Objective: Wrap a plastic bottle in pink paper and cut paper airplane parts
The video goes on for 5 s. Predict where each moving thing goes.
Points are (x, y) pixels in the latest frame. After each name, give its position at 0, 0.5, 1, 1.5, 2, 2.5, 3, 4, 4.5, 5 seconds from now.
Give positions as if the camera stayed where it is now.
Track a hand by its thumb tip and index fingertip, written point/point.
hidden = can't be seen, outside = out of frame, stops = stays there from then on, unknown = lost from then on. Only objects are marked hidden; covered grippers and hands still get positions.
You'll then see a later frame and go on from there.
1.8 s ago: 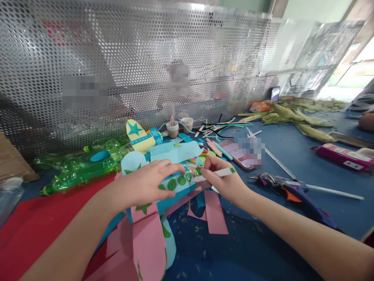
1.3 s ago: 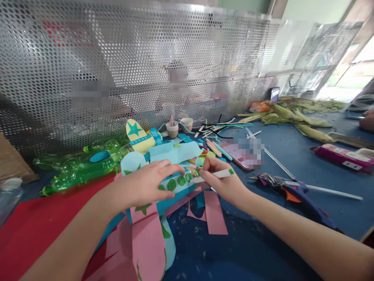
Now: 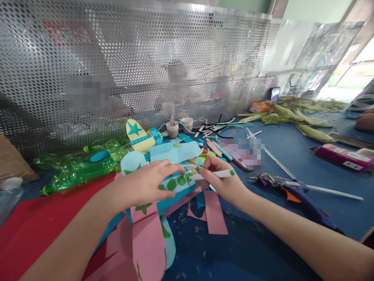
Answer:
blue bottle airplane with pink wings: (159, 195) (159, 195) (159, 195) (159, 195) (159, 195) (159, 195) (161, 196) (143, 188) (163, 170) (169, 166)
white marker with green tip: (214, 175) (214, 174) (214, 173) (215, 174) (214, 175) (216, 174) (219, 169) (227, 169) (215, 177) (202, 175)
left hand: (176, 192)/(184, 176) (176, 192)/(183, 176) (175, 192)/(183, 176) (173, 193)/(183, 176) (174, 192)/(183, 176) (174, 193)/(184, 176) (174, 194)/(186, 170) (154, 195)/(165, 152) (166, 156)/(165, 146) (173, 153)/(173, 152)
right hand: (197, 168)/(208, 173) (198, 168)/(208, 174) (199, 167)/(209, 173) (199, 169)/(209, 174) (198, 169)/(208, 174) (200, 170)/(210, 175) (205, 160)/(214, 170) (215, 155)/(222, 169) (193, 174)/(190, 166) (191, 175)/(188, 167)

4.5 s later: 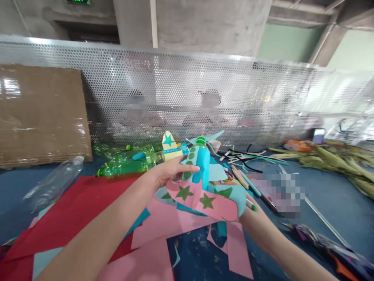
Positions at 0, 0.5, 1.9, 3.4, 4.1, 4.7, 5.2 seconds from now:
blue bottle airplane with pink wings: (198, 181) (203, 179) (124, 153) hidden (124, 161) stops
white marker with green tip: (248, 204) (240, 197) (240, 205) (233, 205) (236, 209) (248, 196) (247, 187)
green plastic bottle: (124, 167) (124, 167) (124, 167) (124, 167) (156, 168) (180, 167) (178, 169)
left hand: (203, 169)/(200, 160) (207, 168)/(204, 167) (111, 147)/(114, 149) unknown
right hand: (227, 193)/(222, 185) (226, 193)/(221, 186) (226, 197)/(223, 188) (221, 199)/(219, 193) (223, 198)/(218, 194) (230, 187)/(227, 185) (239, 190)/(240, 187)

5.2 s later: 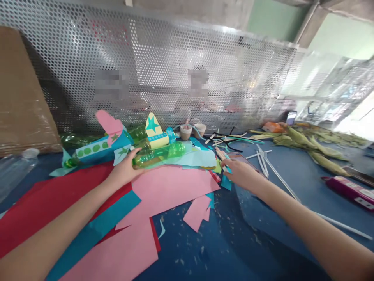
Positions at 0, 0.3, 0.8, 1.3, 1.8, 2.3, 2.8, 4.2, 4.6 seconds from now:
white marker with green tip: (225, 165) (225, 167) (225, 170) (225, 173) stops
green plastic bottle: (162, 155) (158, 147) (153, 142) (151, 142) (147, 133) (147, 153) hidden (163, 158) (163, 158)
large pink paper sheet: (171, 189) (171, 189) (171, 189) (168, 189) (166, 170) (196, 114) (159, 215) (182, 231) (181, 221)
light blue paper piece: (193, 158) (185, 157) (185, 146) (197, 148) stops
left hand: (143, 167)/(142, 150) (150, 165)/(143, 151) (148, 159)/(142, 151) (146, 159)/(140, 159) (138, 156)/(140, 152) (143, 167)/(139, 155) unknown
right hand: (219, 170)/(220, 166) (198, 169)/(197, 154) (185, 162)/(184, 154) (169, 208)/(164, 204) (178, 149)/(177, 153) (224, 97)/(219, 92) (205, 206)/(189, 207) outside/(211, 255) (227, 247)/(223, 251)

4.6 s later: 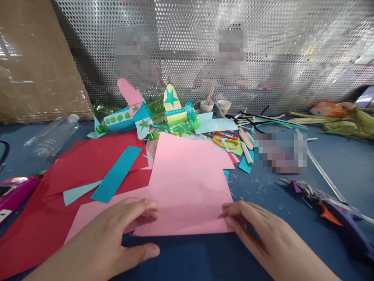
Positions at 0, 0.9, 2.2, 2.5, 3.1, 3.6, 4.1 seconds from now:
left hand: (157, 239)/(155, 213) (156, 208)/(155, 193) (153, 211)/(156, 203) (153, 211)/(155, 204) (148, 212)/(149, 208) (147, 211)/(151, 209) (148, 209)/(155, 209)
right hand: (232, 218)/(227, 221) (224, 200)/(230, 196) (225, 201)/(230, 205) (225, 202)/(231, 205) (229, 206)/(232, 205) (228, 206)/(234, 207) (229, 209)/(233, 210)

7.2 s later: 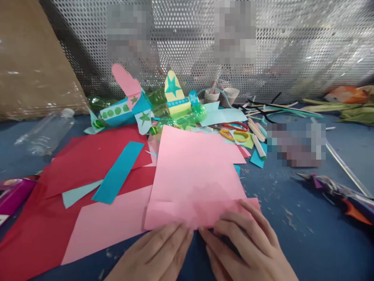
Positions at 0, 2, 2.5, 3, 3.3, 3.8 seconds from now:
large pink paper sheet: (200, 180) (198, 179) (201, 194) (226, 137) (208, 137) (198, 165)
right hand: (214, 234)/(203, 234) (263, 204)/(248, 179) (267, 205)/(236, 204) (301, 93)/(287, 87) (252, 115)/(248, 116) (251, 179)/(248, 155)

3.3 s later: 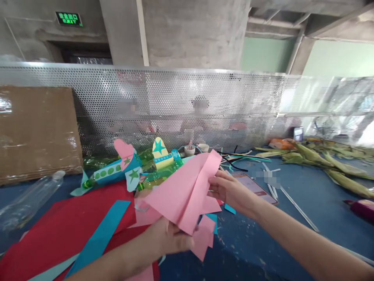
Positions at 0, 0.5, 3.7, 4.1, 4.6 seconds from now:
large pink paper sheet: (184, 194) (180, 220) (166, 178) (163, 169) (172, 172)
left hand: (198, 236)/(198, 218) (160, 253)/(168, 233) (177, 229)/(180, 217) (178, 196)/(177, 190) (170, 195)/(167, 186)
right hand: (208, 177)/(207, 177) (221, 229)/(215, 206) (210, 171)/(201, 164) (201, 175)/(201, 171) (209, 174)/(209, 168)

